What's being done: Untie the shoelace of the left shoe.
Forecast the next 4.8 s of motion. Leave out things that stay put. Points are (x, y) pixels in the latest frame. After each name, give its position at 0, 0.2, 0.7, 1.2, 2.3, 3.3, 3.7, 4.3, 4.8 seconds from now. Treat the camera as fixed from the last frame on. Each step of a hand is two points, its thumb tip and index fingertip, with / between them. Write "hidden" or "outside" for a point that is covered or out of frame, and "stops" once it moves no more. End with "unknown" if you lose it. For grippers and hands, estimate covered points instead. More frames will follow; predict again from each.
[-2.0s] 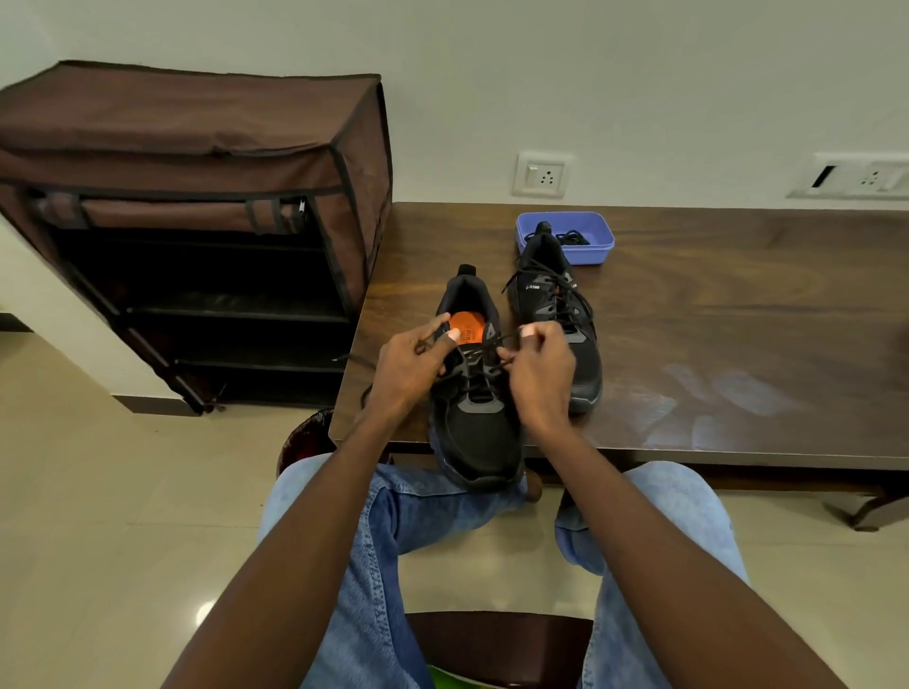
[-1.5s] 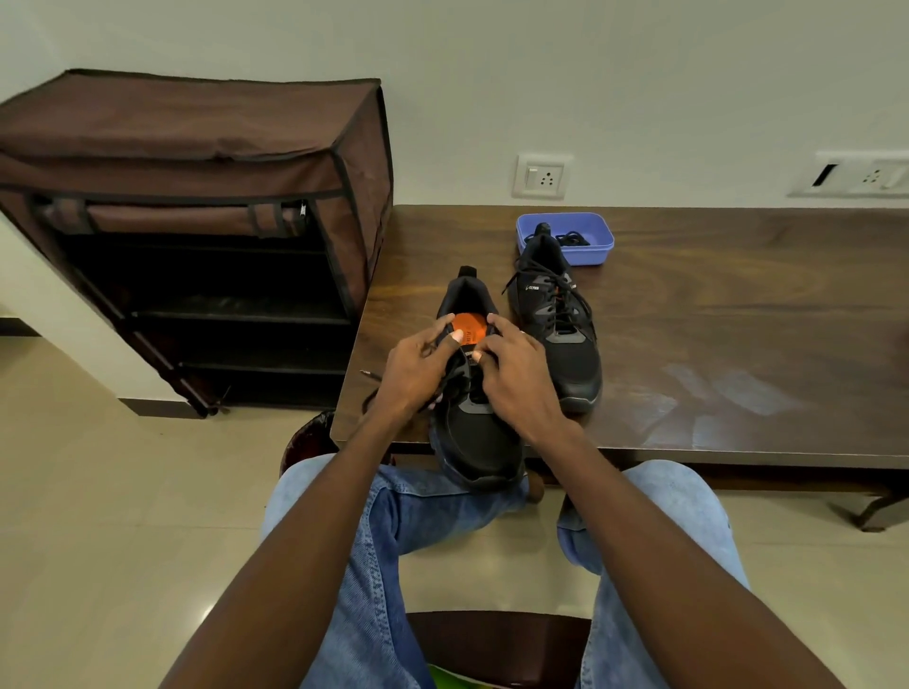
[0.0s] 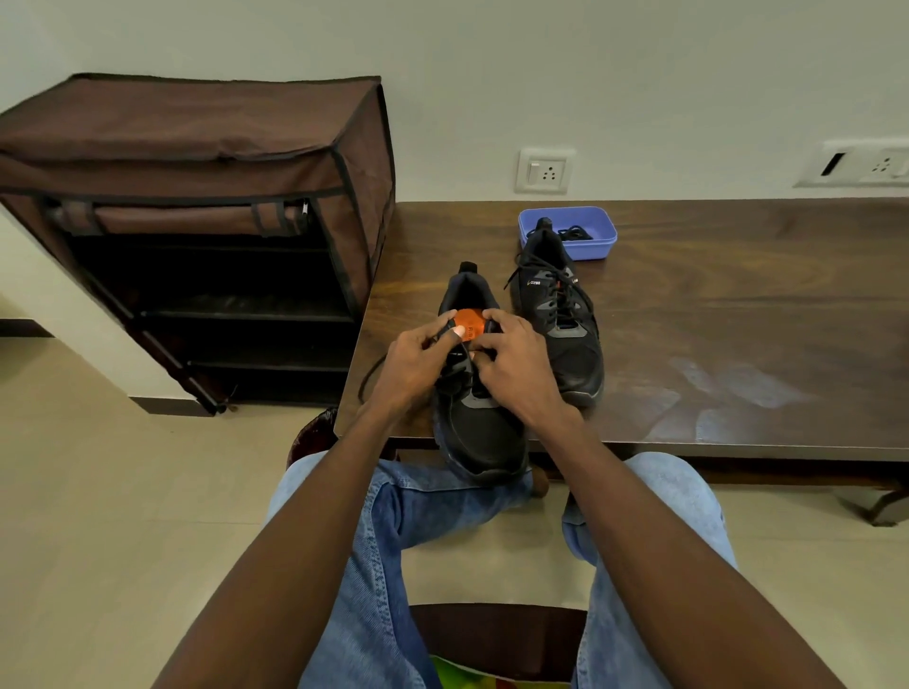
black shoelace: (464, 367) (462, 367) (481, 362) (470, 366) (472, 369) (491, 359) (483, 365) (473, 370) (483, 368)
right hand: (476, 350)/(468, 344) (481, 351)/(475, 341) (503, 338)/(499, 325) (498, 340)/(493, 350) (486, 356)/(481, 359) (553, 330)/(551, 311) (519, 338)/(508, 335) (482, 357)/(475, 359) (492, 350)/(488, 327)

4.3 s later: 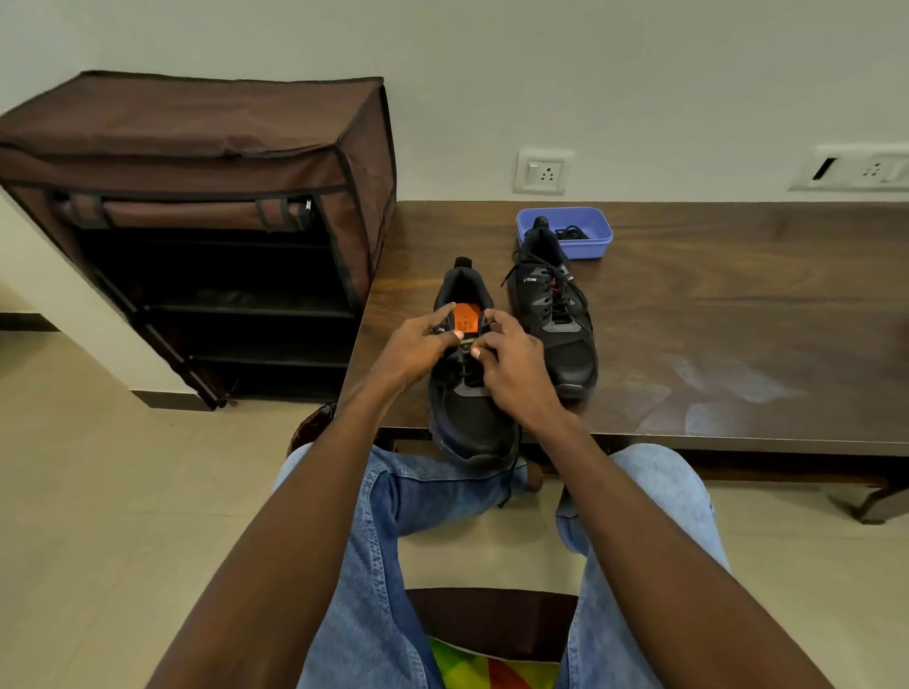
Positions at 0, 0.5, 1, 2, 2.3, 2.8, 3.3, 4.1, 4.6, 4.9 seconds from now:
black shoelace: (470, 362) (479, 360) (492, 365) (485, 366) (487, 368) (450, 362) (421, 354) (418, 347) (443, 362) (429, 369)
left hand: (459, 335)/(453, 305) (453, 333)/(448, 301) (455, 334)/(447, 299) (439, 332)/(460, 335) (483, 353)/(492, 348) (431, 344)/(425, 326) (380, 346)/(381, 335) (352, 334)/(341, 310) (424, 328)/(428, 324) (386, 341)/(357, 315)
right hand: (479, 349)/(472, 351) (489, 342)/(484, 320) (531, 338)/(520, 333) (503, 333)/(506, 292) (497, 336)/(493, 303) (493, 336)/(479, 321) (490, 335)/(477, 319) (497, 335)/(482, 322) (495, 337)/(480, 324) (482, 333)/(474, 321)

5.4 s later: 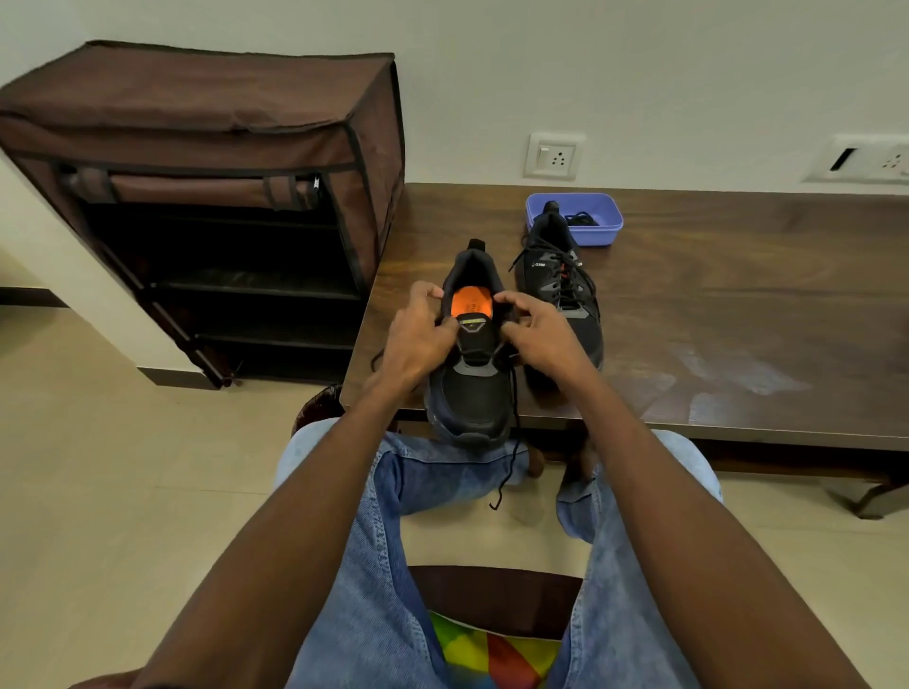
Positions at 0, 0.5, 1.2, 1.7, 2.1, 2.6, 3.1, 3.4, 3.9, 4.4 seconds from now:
black shoelace: (470, 355) (490, 353) (466, 350) (449, 344) (476, 353) (430, 341) (464, 349) (439, 341) (439, 337) (472, 353)
left hand: (454, 319)/(442, 295) (485, 340)/(497, 346) (463, 320)/(462, 299) (427, 326)/(429, 324) (472, 342)/(478, 321) (372, 314)/(369, 300) (448, 322)/(456, 322) (400, 314)/(390, 282) (419, 312)/(422, 306) (480, 314)/(458, 333)
right hand: (506, 329)/(491, 301) (504, 335)/(490, 304) (504, 336)/(488, 308) (503, 335)/(489, 308) (500, 331)/(487, 306) (504, 334)/(490, 309) (500, 333)/(484, 312) (497, 331)/(484, 309) (494, 332)/(482, 309) (482, 335)/(486, 296)

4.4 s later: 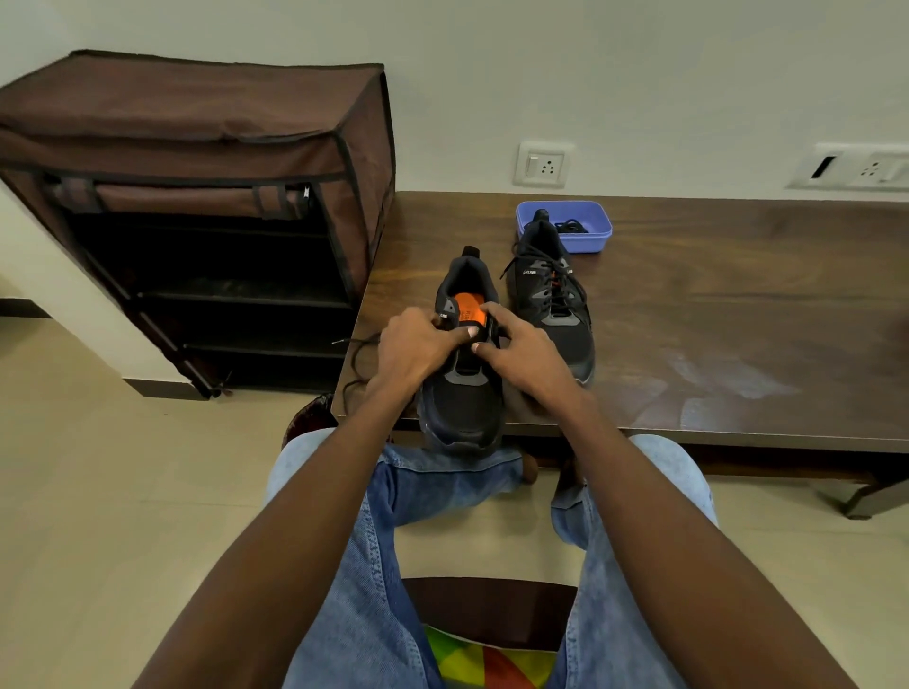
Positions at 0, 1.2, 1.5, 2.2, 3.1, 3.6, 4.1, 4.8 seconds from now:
black shoelace: (464, 362) (483, 352) (473, 350) (482, 345) (486, 351) (485, 340) (483, 340) (502, 356)
left hand: (472, 323)/(450, 342) (449, 323)/(444, 339) (453, 323)/(437, 352) (454, 324)/(427, 360) (467, 325)/(446, 355) (469, 317)/(450, 342) (464, 319)/(454, 346) (456, 319)/(445, 351)
right hand: (474, 344)/(478, 305) (517, 339)/(511, 333) (489, 331)/(484, 305) (519, 334)/(521, 301) (512, 336)/(504, 300) (512, 319)/(499, 323) (511, 330)/(503, 305) (561, 327)/(566, 297)

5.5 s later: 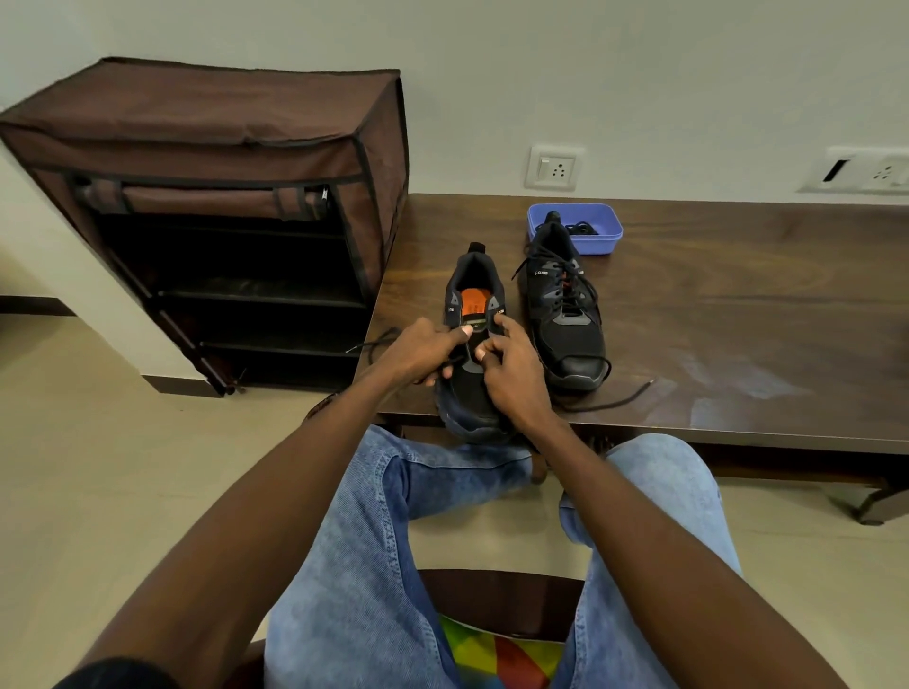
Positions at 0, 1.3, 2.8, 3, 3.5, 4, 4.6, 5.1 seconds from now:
black shoelace: (476, 362) (483, 360) (498, 364) (480, 365) (518, 345) (491, 363) (523, 343) (506, 412)
right hand: (483, 351)/(478, 361) (499, 340)/(498, 309) (536, 320)/(534, 303) (480, 351)/(477, 348) (591, 317)/(587, 315) (504, 337)/(496, 341) (549, 352)/(545, 335) (491, 389)/(493, 404)

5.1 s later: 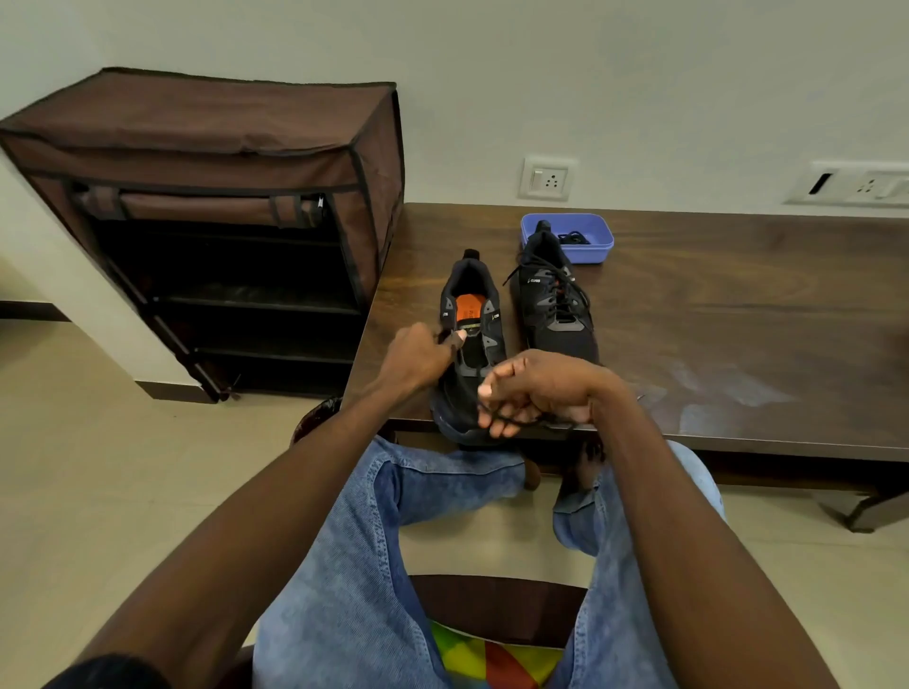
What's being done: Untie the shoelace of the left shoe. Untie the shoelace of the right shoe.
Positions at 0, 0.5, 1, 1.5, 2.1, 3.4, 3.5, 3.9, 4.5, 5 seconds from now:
black shoelace: (497, 416) (497, 468) (450, 478) (459, 469) (404, 436) (438, 456) (437, 454) (404, 393) (314, 331) (297, 322)
left hand: (460, 330)/(448, 357) (462, 341)/(464, 339) (456, 345)/(451, 354) (475, 348)/(478, 351) (341, 303)/(352, 304) (469, 350)/(465, 351) (447, 326)/(449, 334) (375, 275)/(389, 284) (174, 263)/(197, 265) (305, 320)/(315, 303)
right hand: (482, 394)/(485, 408) (497, 456)/(495, 458) (473, 341)/(493, 348) (476, 344)/(497, 329) (474, 340)/(493, 328) (475, 340)/(488, 329) (476, 341)/(488, 329) (435, 314)/(448, 293) (443, 333)/(438, 337) (301, 247)/(298, 252)

